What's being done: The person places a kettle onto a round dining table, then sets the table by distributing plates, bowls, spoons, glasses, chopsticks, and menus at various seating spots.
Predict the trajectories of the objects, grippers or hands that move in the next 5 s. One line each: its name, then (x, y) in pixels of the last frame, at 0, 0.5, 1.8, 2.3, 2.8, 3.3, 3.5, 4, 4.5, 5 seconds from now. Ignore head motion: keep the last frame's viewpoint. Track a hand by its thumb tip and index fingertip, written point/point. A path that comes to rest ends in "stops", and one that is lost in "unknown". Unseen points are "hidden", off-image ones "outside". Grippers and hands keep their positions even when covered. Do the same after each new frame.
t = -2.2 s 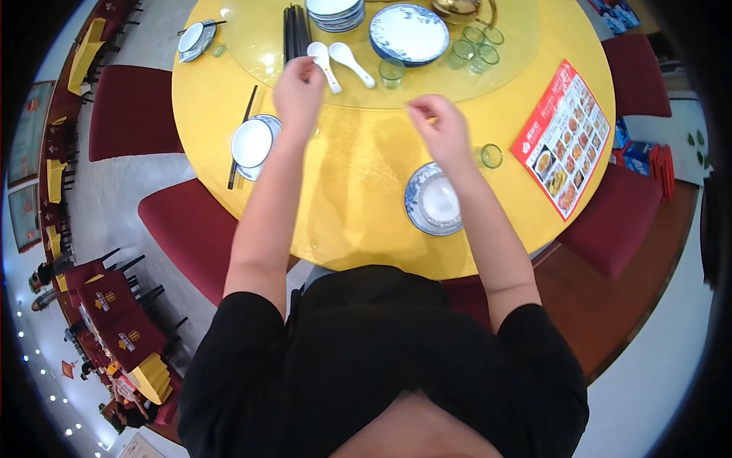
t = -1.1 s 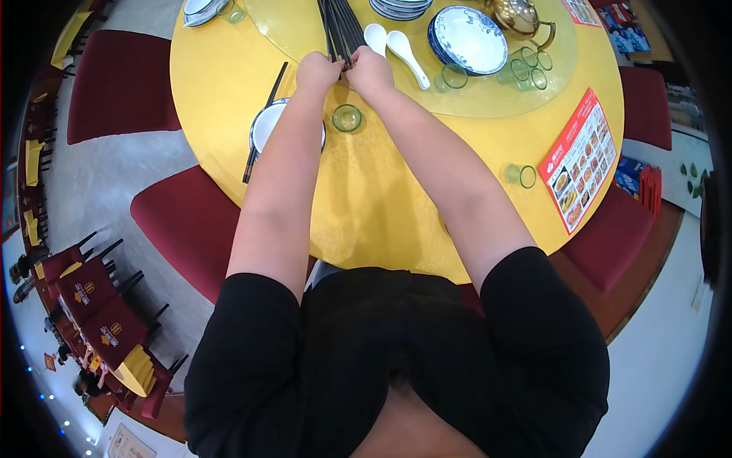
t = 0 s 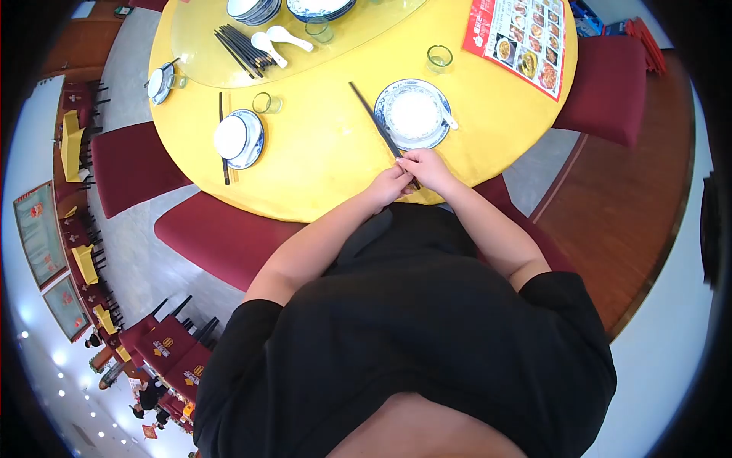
pair of black chopsticks: (381, 129) (391, 123) (399, 136) stops
left hand: (411, 172)/(416, 179) (423, 169)/(424, 180) (312, 282)/(322, 275) (347, 356)/(354, 345) (479, 436)/(500, 439) (513, 420)/(535, 415) (527, 396)/(551, 385) (535, 382)/(547, 365) (553, 360)/(562, 341) (593, 351)/(599, 330)
right hand: (399, 161)/(403, 169) (416, 157)/(414, 167) (542, 376)/(555, 375) (423, 420)/(459, 422) (440, 420)/(437, 418) (484, 398)/(479, 396) (517, 380)/(513, 378) (571, 326)/(569, 322) (598, 263)/(598, 259) (653, 204)/(653, 200)

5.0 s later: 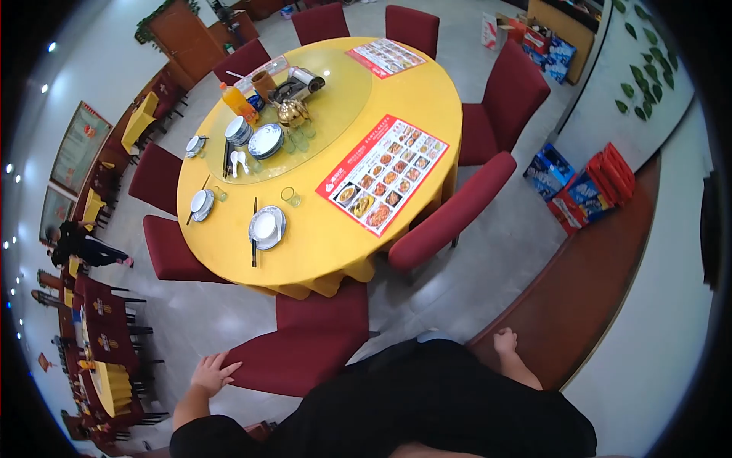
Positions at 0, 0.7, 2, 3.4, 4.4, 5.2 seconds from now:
left hand: (234, 382)/(240, 364) (250, 236)/(249, 225) (297, 138)/(283, 135) (336, 125)/(315, 123) (342, 118)/(319, 115) (354, 106)/(336, 104)
right hand: (494, 336)/(499, 331) (454, 158)/(472, 138) (436, 129)/(442, 117) unknown

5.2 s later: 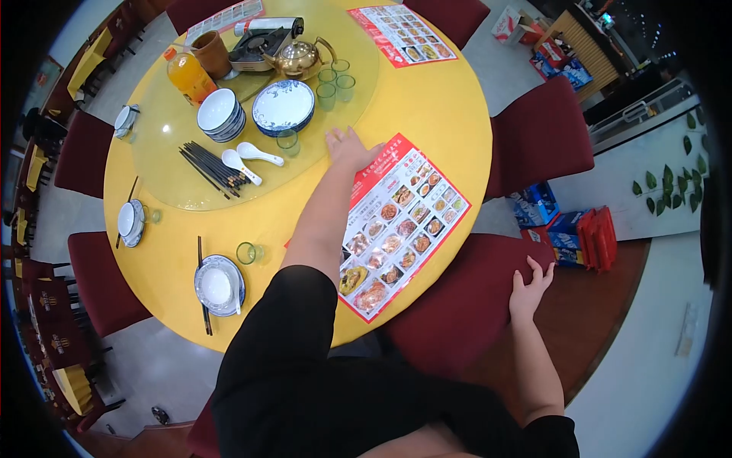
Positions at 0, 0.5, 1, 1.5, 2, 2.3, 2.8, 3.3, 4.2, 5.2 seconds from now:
blue-and-white plate: (282, 104) (282, 104) (282, 104) (282, 104) (282, 104) (282, 104) (282, 104) (288, 96) (388, 194) (383, 199)
left hand: (381, 147)/(347, 127) (418, 338)/(420, 324) (325, 382)/(327, 374) (233, 365)/(237, 357) (207, 361)/(212, 356) (206, 324)/(208, 316) (269, 112)/(259, 125) (276, 104)/(266, 116) (385, 211)/(378, 225) (193, 120)/(194, 138)
right hand: (519, 272)/(531, 259) (545, 294)/(555, 281) (541, 305)/(565, 285) (517, 358)/(552, 329) (529, 378)/(557, 347) (537, 330)/(564, 303) (333, 88)/(339, 102) (313, 89)/(322, 96) (418, 188)/(425, 196) (229, 80)/(245, 88)

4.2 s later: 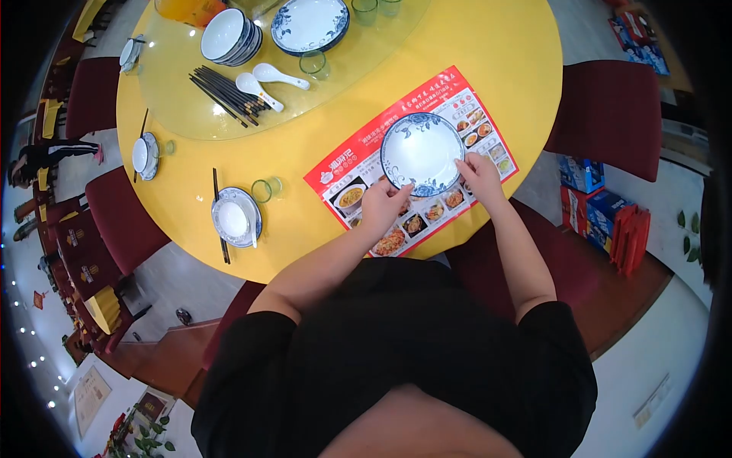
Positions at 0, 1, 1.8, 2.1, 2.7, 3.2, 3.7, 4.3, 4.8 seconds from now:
white bowl with blue rim: (223, 34) (224, 37) (221, 38) (394, 114) (431, 154) stops
pair of black chopsticks: hidden hidden hidden hidden hidden (197, 121) (185, 119) (200, 116) (299, 148)
left hand: (412, 187)/(401, 199) (185, 70)/(191, 86) (188, 64)/(192, 77) (354, 120)/(343, 131) (398, 167)/(382, 175) (210, 139)/(205, 139) (206, 138)/(209, 140) (213, 139)/(221, 140) (329, 186)/(339, 174)
right hand: (457, 163)/(464, 173) (215, 25)/(241, 29) (216, 38)/(233, 40) (404, 123)/(414, 138) (448, 171)/(455, 185) (216, 154)/(223, 140) (205, 147)/(211, 140) (219, 140)/(228, 132) (358, 199)/(361, 194)

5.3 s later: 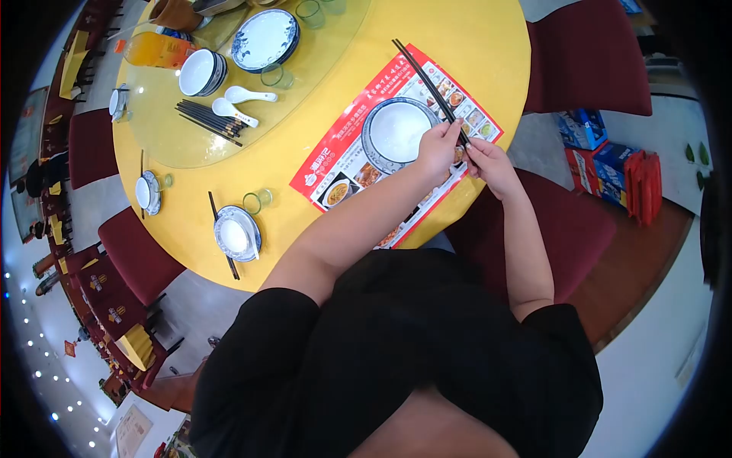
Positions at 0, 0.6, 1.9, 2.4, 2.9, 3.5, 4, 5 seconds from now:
pair of black chopsticks: (433, 93) (428, 104) (398, 105) stops
small green glass: (276, 77) (276, 77) (276, 77) (276, 77) (272, 80) (395, 61) stops
white ceramic spoon: (247, 95) (247, 95) (247, 95) (247, 95) (247, 95) (247, 95) (247, 95) (412, 100)
left hand: (460, 122)/(467, 132) (477, 138)/(480, 134) (392, 212)/(398, 201) (260, 138)/(249, 128) (257, 92)/(245, 77) (369, 73)/(364, 52) (244, 131)/(248, 125) (336, 154)/(338, 148)
right hand: (469, 146)/(458, 147) (481, 140)/(474, 144) (450, 136)/(438, 117) (388, 96)/(387, 73) (261, 86)/(263, 63) (376, 67)/(384, 47) (243, 103)/(250, 91) (413, 130)/(418, 128)

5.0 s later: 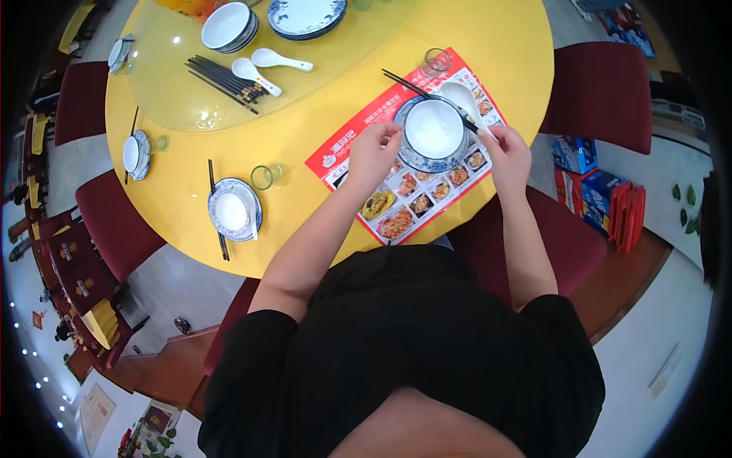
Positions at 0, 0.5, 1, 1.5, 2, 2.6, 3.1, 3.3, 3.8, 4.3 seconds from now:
pair of black chopsticks: (432, 100) (463, 110) (450, 106) (430, 157) (418, 158) (410, 153) (407, 149) (418, 165) stops
white ceramic spoon: (464, 104) (511, 95) (469, 106) (455, 161) (442, 162) (457, 108) (461, 118) (468, 133) (468, 145) (468, 145)
left hand: (399, 137)/(398, 132) (427, 80)/(430, 73) (422, 88)/(427, 80) (387, 138)/(407, 129) (384, 141)/(398, 131) (491, 171)/(484, 146) (514, 172)/(515, 156) (516, 234)/(503, 214) (515, 412)/(521, 402) (579, 381)/(601, 368)
right hand: (484, 133)/(486, 132) (528, 128)/(525, 127) (501, 130)/(500, 131) (490, 188)/(490, 186) (469, 186)/(469, 186) (493, 132)/(495, 131) (485, 136)/(490, 122) (506, 169)/(517, 147) (586, 399)/(597, 401) (594, 368)/(599, 366)

